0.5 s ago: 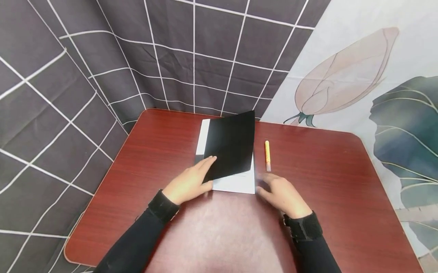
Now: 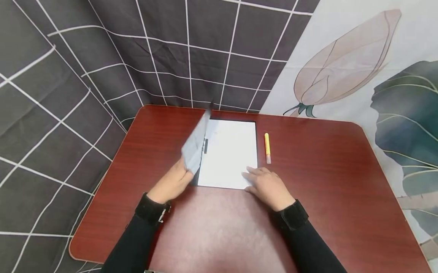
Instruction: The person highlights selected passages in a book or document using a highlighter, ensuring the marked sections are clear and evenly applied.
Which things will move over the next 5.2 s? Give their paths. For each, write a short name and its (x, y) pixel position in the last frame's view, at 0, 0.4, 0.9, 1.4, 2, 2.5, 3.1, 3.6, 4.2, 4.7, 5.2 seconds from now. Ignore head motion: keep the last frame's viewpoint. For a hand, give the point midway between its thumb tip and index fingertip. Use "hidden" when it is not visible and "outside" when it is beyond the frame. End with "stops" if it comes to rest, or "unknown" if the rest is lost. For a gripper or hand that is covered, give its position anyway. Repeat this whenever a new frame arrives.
black folder with printed page: (218, 153) (206, 151) (206, 153) (207, 154) (206, 160) stops
yellow-orange highlighter: (268, 146) (268, 146) (268, 146) (268, 146) (268, 146) (272, 147) (273, 138) (247, 132) (249, 133) (250, 138) (253, 139)
translucent highlighter cap: (268, 160) (268, 160) (268, 160) (268, 160) (268, 160) (274, 160) (264, 152) hidden hidden hidden hidden
left hand: (195, 158) (174, 162) (145, 159) (166, 175) (212, 165) (213, 166) (213, 157) (240, 149) (239, 146) stops
right hand: (248, 182) (251, 185) (258, 186) (261, 188) (265, 193) (276, 145) (275, 140) (249, 134) (249, 133) (248, 138) (245, 141)

